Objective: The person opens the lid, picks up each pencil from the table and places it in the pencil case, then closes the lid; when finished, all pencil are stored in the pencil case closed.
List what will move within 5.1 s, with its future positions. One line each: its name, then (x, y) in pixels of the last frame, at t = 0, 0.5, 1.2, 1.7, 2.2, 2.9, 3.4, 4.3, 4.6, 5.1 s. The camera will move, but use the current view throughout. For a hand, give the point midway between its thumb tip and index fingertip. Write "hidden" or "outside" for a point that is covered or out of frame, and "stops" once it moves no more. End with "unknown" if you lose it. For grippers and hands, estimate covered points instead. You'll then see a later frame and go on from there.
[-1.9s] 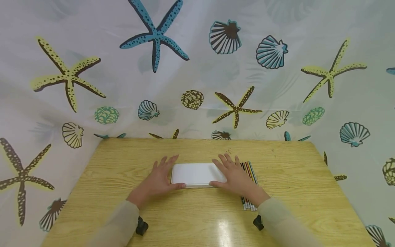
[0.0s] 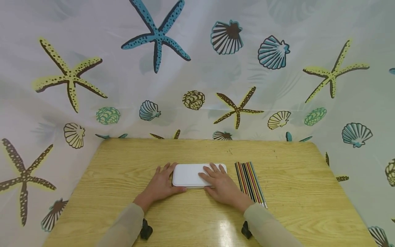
right hand: (191, 174) (191, 173) (189, 174) (189, 174) (189, 173) (194, 168) (201, 154) unknown

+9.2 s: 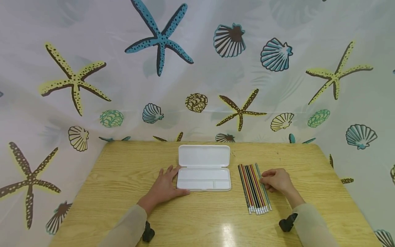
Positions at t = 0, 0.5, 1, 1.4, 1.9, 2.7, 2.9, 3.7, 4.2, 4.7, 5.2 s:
blue pencil: (264, 186) (267, 184) (267, 180) (259, 173) (246, 169) (219, 169) (214, 171) (206, 173) stops
right hand: (244, 173) (246, 172) (246, 167) (238, 162) (225, 161) (201, 163) (197, 164) (190, 166) (189, 167) (188, 168) (191, 164)

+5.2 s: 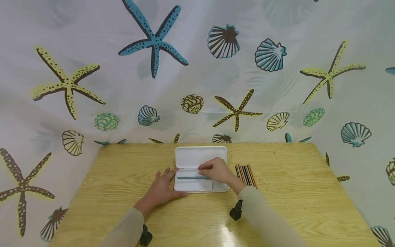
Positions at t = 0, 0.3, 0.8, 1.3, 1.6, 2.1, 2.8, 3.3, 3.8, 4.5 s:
right hand: (189, 166) (198, 162) (220, 160) (234, 163) (239, 167) (241, 172) stops

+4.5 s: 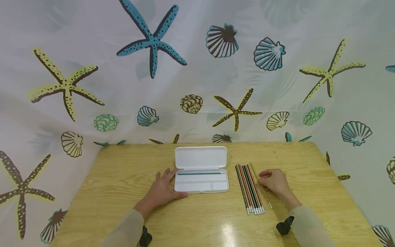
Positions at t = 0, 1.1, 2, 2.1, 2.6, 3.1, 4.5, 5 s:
yellow pencil: (260, 185) (257, 174) (221, 171) (218, 171) (205, 175) (202, 176) stops
right hand: (242, 173) (238, 166) (205, 166) (201, 167) (190, 170) (187, 171) (223, 162) (235, 168)

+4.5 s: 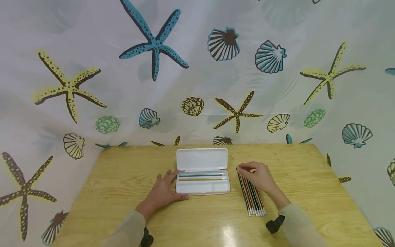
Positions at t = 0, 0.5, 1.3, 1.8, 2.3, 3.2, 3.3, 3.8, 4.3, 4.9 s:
red pencil: (257, 191) (257, 191) (257, 191) (258, 190) (264, 184) (243, 169) (240, 168) (221, 169) (207, 173) (203, 177)
right hand: (224, 164) (236, 170) (241, 176) (241, 178) (245, 175) (226, 164) (223, 163) (205, 165) (192, 169) (190, 171)

